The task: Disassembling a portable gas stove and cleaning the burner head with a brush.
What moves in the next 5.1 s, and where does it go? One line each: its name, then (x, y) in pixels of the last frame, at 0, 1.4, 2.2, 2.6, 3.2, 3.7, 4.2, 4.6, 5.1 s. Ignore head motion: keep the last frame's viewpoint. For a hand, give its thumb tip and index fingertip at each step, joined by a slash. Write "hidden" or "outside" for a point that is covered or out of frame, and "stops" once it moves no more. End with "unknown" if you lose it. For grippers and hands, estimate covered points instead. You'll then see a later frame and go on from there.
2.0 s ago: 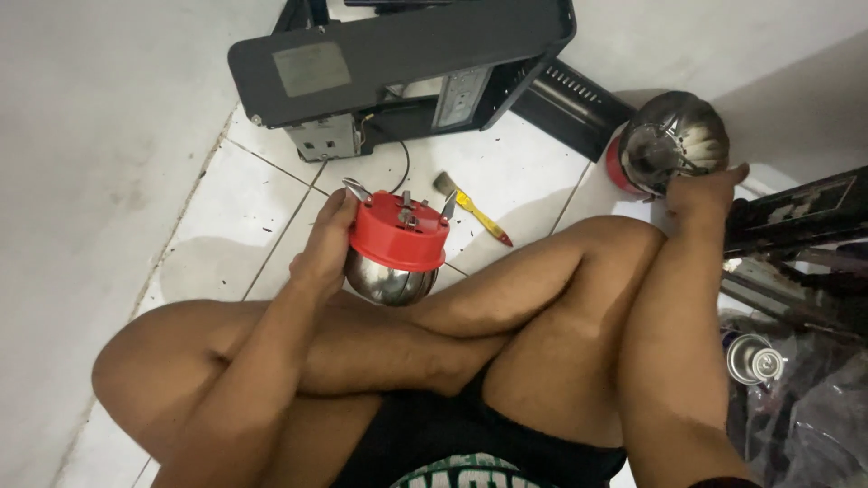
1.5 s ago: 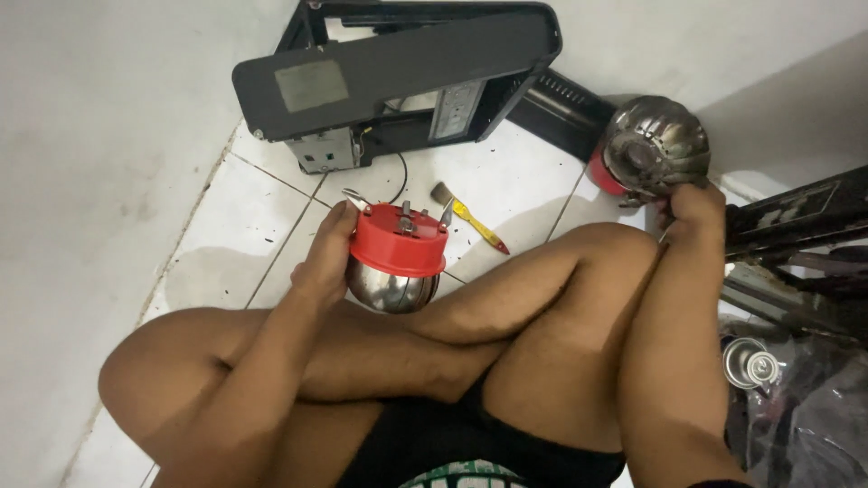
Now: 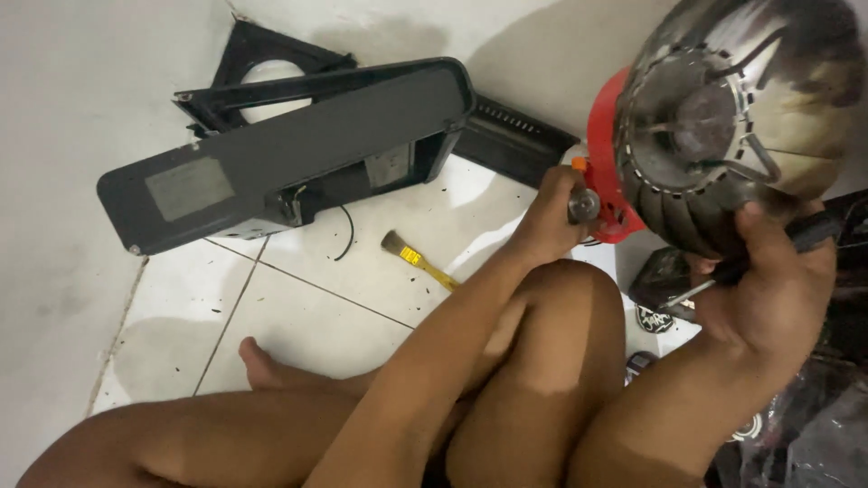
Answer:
large camping stove with steel petal windshield: (726, 129) (728, 140) (439, 266) (337, 287) (329, 274) (319, 284) stops
black-handled screwdriver: (749, 263) (744, 275) (548, 250) (385, 271) (467, 221) (690, 189) (655, 199) stops
small orange valve knob: (579, 164) (529, 184) (558, 152) (558, 152) (558, 152) (558, 152) (558, 152) (557, 159) (556, 167)
left hand: (596, 228)/(582, 192) (616, 214)/(582, 173) (392, 300)/(391, 273) (315, 318)/(297, 288) (300, 305)/(281, 274) (414, 250)/(419, 219) (548, 166)/(566, 154) (556, 158)/(562, 154) (550, 156)/(551, 158)
right hand: (757, 216)/(779, 182) (764, 228)/(807, 197) (513, 264)/(513, 224) (379, 285)/(381, 259) (445, 230)/(441, 217) (668, 179)/(684, 159) (609, 191)/(657, 165) stops

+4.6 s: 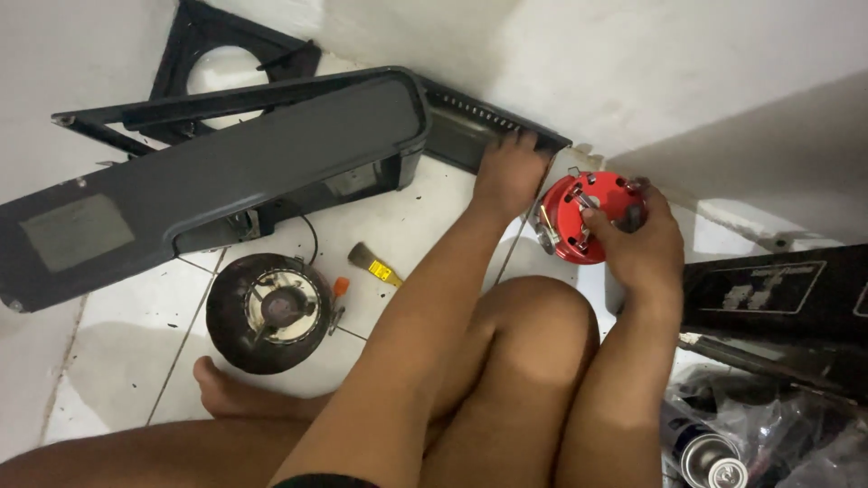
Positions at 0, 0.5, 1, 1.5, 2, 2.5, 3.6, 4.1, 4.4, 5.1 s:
small red camping stove with steel windshield: (590, 217) (592, 220) (591, 219) (591, 220) (592, 221) (591, 221) (561, 228) (550, 232) stops
black-handled screwdriver: (633, 217) (634, 218) (636, 213) (638, 212) (642, 210) (637, 211) (608, 216) (599, 217) stops
small orange valve knob: (531, 172) (531, 181) (537, 199) (540, 200) (543, 204) (544, 203) (510, 205) (504, 210) stops
left hand: (532, 168)/(540, 163) (524, 169)/(527, 169) (528, 186)/(532, 186) (538, 192)/(538, 186) (541, 195)/(538, 191) (539, 192)/(537, 188) (503, 194)/(511, 197) (499, 192)/(500, 203) stops
right hand: (589, 210)/(639, 184) (590, 212)/(639, 184) (584, 210)/(634, 182) (587, 209)/(636, 179) (589, 211)/(638, 182) (588, 205)/(637, 178) (559, 211)/(606, 185) (552, 220)/(594, 191) (549, 222)/(592, 193) (543, 220)/(588, 192)

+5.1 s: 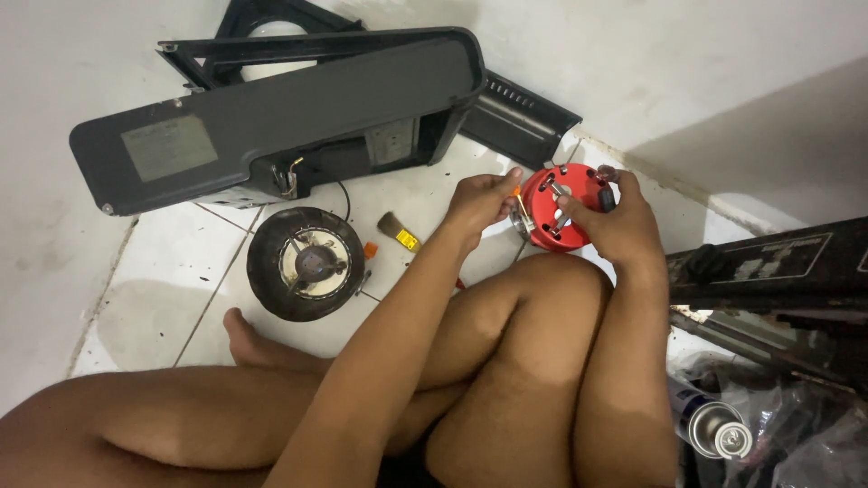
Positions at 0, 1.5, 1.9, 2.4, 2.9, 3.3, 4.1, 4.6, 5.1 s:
black-handled screwdriver: (606, 199) (598, 201) (597, 202) (598, 203) (597, 203) (599, 203) (619, 205) (664, 186) (614, 196)
small orange valve knob: (515, 191) hidden hidden hidden (510, 203) (513, 207) (520, 208) (535, 204) (537, 198)
left hand: (517, 174)/(511, 188) (525, 178)/(499, 204) (526, 176)/(500, 204) (523, 184)/(506, 207) (518, 182)/(511, 194) (521, 186)/(514, 197) (473, 221)/(482, 214) (243, 288)/(254, 266) (239, 272)/(251, 250)
right hand: (559, 197)/(602, 175) (551, 201)/(592, 177) (552, 203)/(591, 178) (552, 203)/(591, 179) (556, 203)/(592, 179) (557, 204)/(594, 177) (575, 215)/(602, 192) (637, 193)/(644, 178) (576, 195)/(622, 167)

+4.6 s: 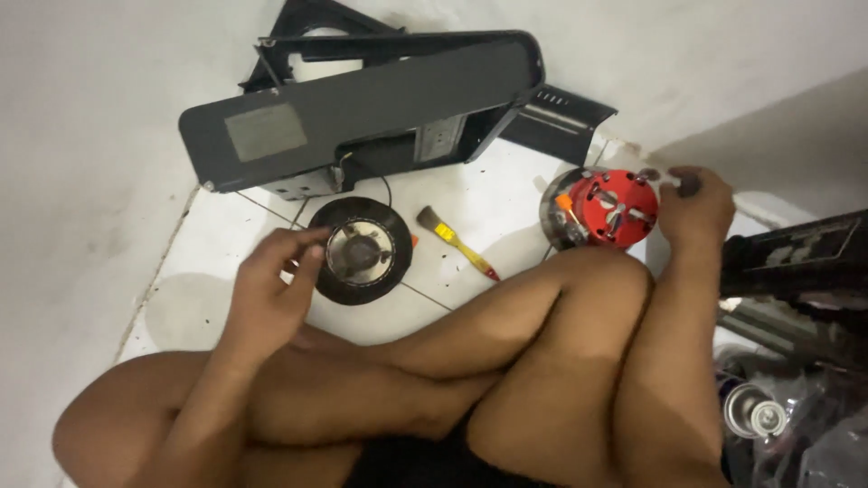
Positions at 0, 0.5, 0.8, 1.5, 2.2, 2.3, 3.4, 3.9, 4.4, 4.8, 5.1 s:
small red camping stove with steel windshield: (601, 210) (593, 207) (593, 206) (583, 211) (579, 202) (581, 198) (620, 214) (620, 212) (646, 177) stops
black-handled screwdriver: (688, 186) (644, 192) (659, 179) (631, 190) (636, 182) (640, 182) (677, 210) (673, 200) hidden hidden hidden
small orange valve knob: (564, 202) (566, 196) (561, 198) (555, 199) (551, 198) (549, 198) (586, 186) (579, 190) (597, 170) (592, 175) (588, 167)
left hand: (319, 254)/(327, 236) (319, 238)/(328, 220) (328, 242)/(336, 226) (344, 248)/(354, 233) (364, 247)/(374, 231) (409, 263)/(422, 245) (427, 286)/(439, 268) (423, 284)/(435, 266) (420, 282)/(432, 264) (387, 266)/(401, 248) (361, 256)/(373, 236)
right hand: (662, 192)/(669, 178) (609, 190)/(650, 167) (638, 174)/(643, 170) (606, 183)/(634, 174) (594, 190)/(619, 176) (597, 191)/(620, 172) (637, 214)/(670, 189) (633, 217)/(648, 187) (631, 217)/(672, 189) (625, 219)/(661, 201) (622, 221)/(651, 210)

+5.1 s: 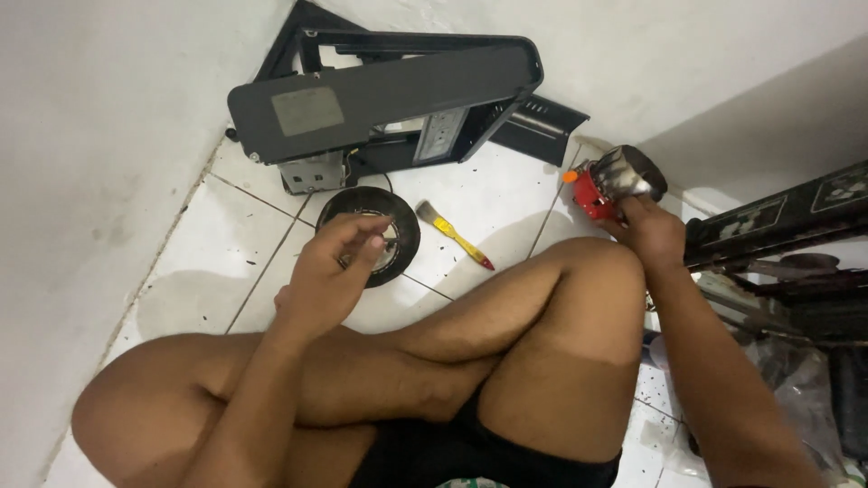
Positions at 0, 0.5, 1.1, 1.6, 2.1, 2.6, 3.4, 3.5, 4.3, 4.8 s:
large camping stove with steel petal windshield: (370, 236) (370, 236) (351, 241) (349, 246) (358, 245) (362, 249) (354, 245) stops
black-handled screwdriver: hidden hidden (370, 214) (323, 237) (325, 249) (422, 227) (411, 224) (392, 232) stops
yellow paintbrush with red tip: (454, 235) (454, 235) (454, 235) (454, 235) (454, 235) (454, 235) (454, 235) (454, 235) (402, 199) (414, 171)
left hand: (381, 240)/(390, 223) (343, 236)/(355, 217) (342, 286)/(330, 255) (332, 284)/(324, 244) (339, 293)/(323, 234) (353, 293)/(317, 227) (340, 296)/(312, 228) (338, 298)/(313, 229) (331, 323)/(309, 234) (335, 320)/(310, 233)
right hand: (600, 224)/(624, 215) (611, 226)/(607, 210) (519, 167)/(489, 172) (403, 247)/(406, 249) (401, 263)/(401, 255) (514, 164)/(511, 181) (472, 218)/(480, 206) (457, 234)/(469, 216) (414, 221)/(406, 209) (412, 207)/(410, 193)

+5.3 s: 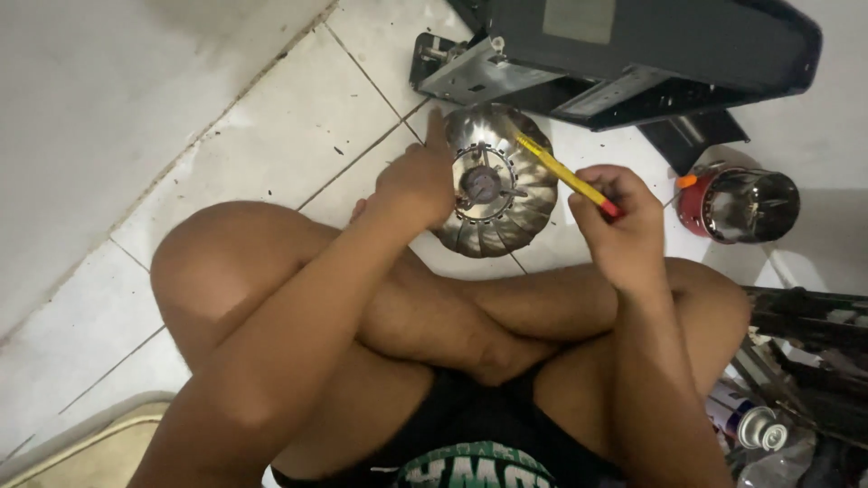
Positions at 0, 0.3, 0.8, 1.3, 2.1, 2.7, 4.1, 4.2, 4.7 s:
yellow paintbrush with red tip: (562, 172) (508, 197) (468, 233) (456, 223) (472, 232) (463, 227) (461, 230) (495, 200) (502, 220)
left hand: (434, 197)/(425, 112) (420, 179)/(420, 172) (414, 191)/(415, 176) (418, 203)/(418, 177) (427, 204)/(422, 175) (431, 217)/(427, 175) (437, 178)/(427, 186) (439, 166)/(429, 187) (443, 169)/(422, 179)
right hand: (577, 198)/(582, 175) (521, 206)/(521, 194) (461, 249)/(463, 238) (444, 243)/(458, 237) (466, 242)/(476, 245) (455, 240)/(466, 248) (483, 221)/(480, 229) (512, 205)/(505, 208) (519, 211)/(517, 225)

